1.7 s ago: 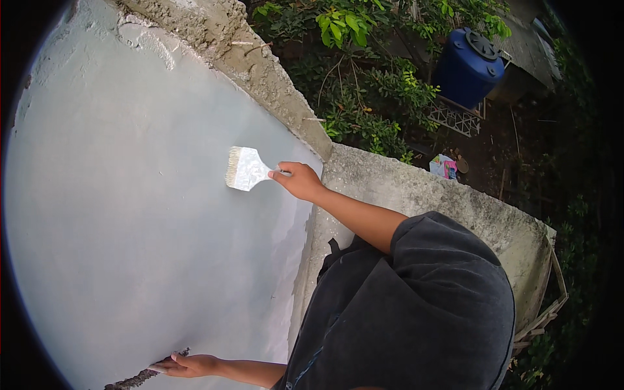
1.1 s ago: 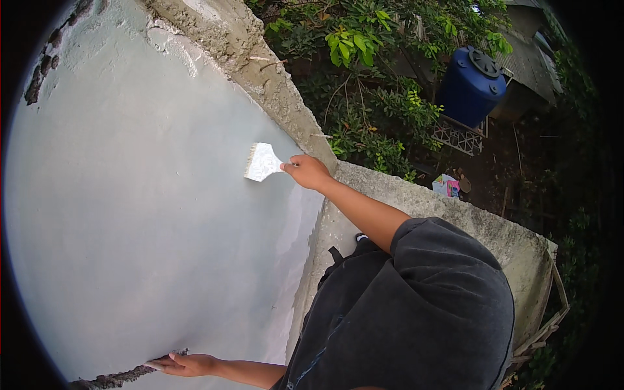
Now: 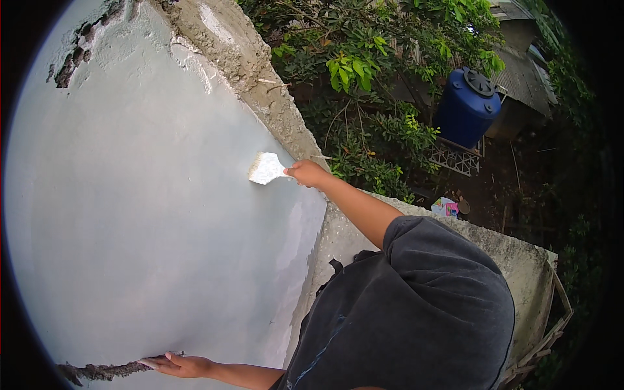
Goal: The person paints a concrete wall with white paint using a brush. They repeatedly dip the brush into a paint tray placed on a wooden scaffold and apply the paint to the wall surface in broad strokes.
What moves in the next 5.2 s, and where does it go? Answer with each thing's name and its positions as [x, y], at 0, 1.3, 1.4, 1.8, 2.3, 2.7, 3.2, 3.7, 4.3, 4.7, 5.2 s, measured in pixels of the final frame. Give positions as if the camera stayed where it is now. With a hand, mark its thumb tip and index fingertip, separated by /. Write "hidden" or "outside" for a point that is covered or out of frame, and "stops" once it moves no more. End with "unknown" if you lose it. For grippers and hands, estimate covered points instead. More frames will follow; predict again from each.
wide white paint brush: [269, 169] [228, 180] [246, 190] [247, 186] [261, 177] [260, 178] [232, 150] [245, 163] [262, 191] [247, 184] [241, 137]
right hand: [285, 172]/[293, 180] [253, 189]/[258, 198] [267, 197]/[272, 204] [267, 189]/[276, 197] [278, 182]/[287, 189] [278, 186]/[280, 192] [254, 159]/[257, 167] [264, 168]/[272, 172] [278, 195]/[288, 201] [266, 190]/[270, 199] [261, 144]/[265, 152]

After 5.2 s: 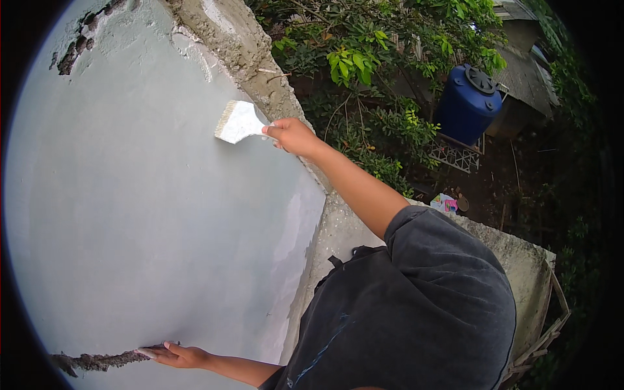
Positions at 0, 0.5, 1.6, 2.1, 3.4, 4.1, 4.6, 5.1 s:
wide white paint brush: [243, 123] [267, 127] [196, 145] [246, 199] [202, 300] [237, 289] [245, 298] [257, 277]
left hand: [162, 345]/[139, 349] [161, 342]/[138, 347] [188, 358]/[161, 352] [292, 383]/[279, 376] [347, 389]/[337, 387] [390, 356]/[386, 354] [432, 333]/[434, 329] [410, 343]/[411, 339]
right hand: [263, 130]/[267, 138] [280, 129]/[291, 133] [224, 150]/[229, 160] [262, 201]/[271, 204] [230, 308]/[239, 310] [258, 295]/[266, 295] [258, 302]/[268, 306] [274, 280]/[281, 281]

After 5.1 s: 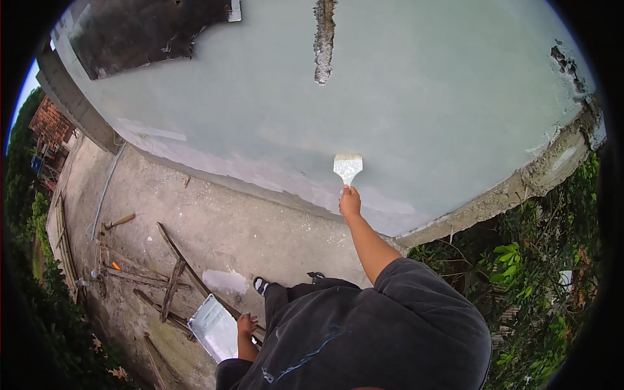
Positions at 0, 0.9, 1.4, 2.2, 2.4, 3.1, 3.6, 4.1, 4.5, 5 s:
wide white paint brush: [348, 170] [329, 127] [317, 140] [313, 145] [302, 162] [192, 221] [198, 298] [210, 305] [198, 319] [206, 326]
left hand: [248, 313]/[250, 313] [231, 304]/[234, 304] [217, 312]/[220, 312] [224, 322]/[228, 323] [220, 310]/[225, 312] [248, 318]/[251, 316] [265, 340]/[264, 344] [252, 347]/[256, 353] [254, 346]/[254, 354] [245, 346]/[247, 354]
right hand: [345, 186]/[343, 193] [325, 146]/[318, 154] [318, 149]/[313, 157] [310, 157]/[300, 165] [299, 171]/[288, 179] [197, 216]/[200, 216] [200, 289]/[199, 285] [211, 300]/[211, 297] [198, 313]/[200, 311] [204, 319]/[205, 317]

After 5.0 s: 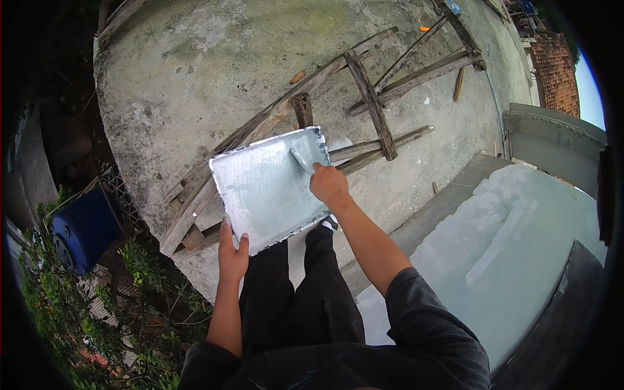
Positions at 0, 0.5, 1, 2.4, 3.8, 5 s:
wide white paint brush: [304, 163] [320, 146] [323, 143] [313, 152] [320, 197] [321, 173]
right hand: [318, 176]/[319, 174] [325, 156]/[328, 156] [330, 155]/[333, 152] [324, 163]/[326, 162] [334, 205]/[336, 200] [331, 182]/[331, 177]

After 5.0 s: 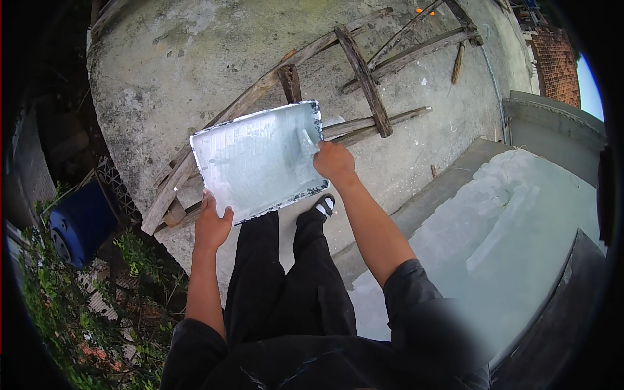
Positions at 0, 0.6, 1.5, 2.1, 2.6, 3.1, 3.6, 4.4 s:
wide white paint brush: [309, 145] [312, 117] [400, 185] [485, 260] [503, 267] [530, 224] [541, 194] [537, 191]
rectangular paint tray: [260, 161] [261, 161] [268, 163] [325, 182] [325, 182] hidden hidden hidden
left hand: [227, 209]/[207, 192] [226, 208]/[205, 191] [227, 215]/[205, 194] [417, 241]/[413, 214] [490, 269]/[488, 260] [523, 231]/[520, 230] [537, 191]/[534, 194] [536, 184]/[534, 183]
right hand: [319, 154]/[320, 150] [323, 129]/[323, 128] [409, 214]/[408, 218] [463, 284]/[462, 276] [488, 280]/[488, 271] [520, 231]/[519, 225] [478, 233]/[472, 230] [457, 229]/[450, 231]

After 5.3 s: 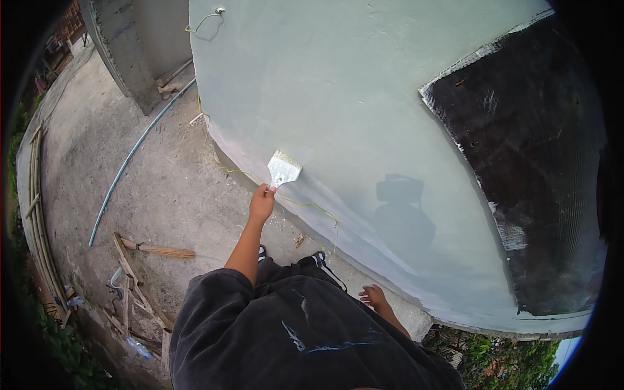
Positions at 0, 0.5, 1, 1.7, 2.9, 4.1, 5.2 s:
wide white paint brush: [283, 171] [279, 172] [271, 163] [265, 165] [274, 153] [271, 172] [275, 173]
left hand: [273, 189]/[271, 195] [267, 188]/[260, 189] [262, 182]/[255, 183] [257, 182]/[250, 184] [263, 172]/[260, 179] [265, 185]/[262, 195] [269, 188]/[264, 194]
right hand: [364, 288]/[363, 289] [357, 288]/[356, 289] [357, 292]/[356, 292] [354, 295]/[354, 295] [352, 293]/[352, 291] [354, 294]/[353, 294] [360, 295]/[358, 295]

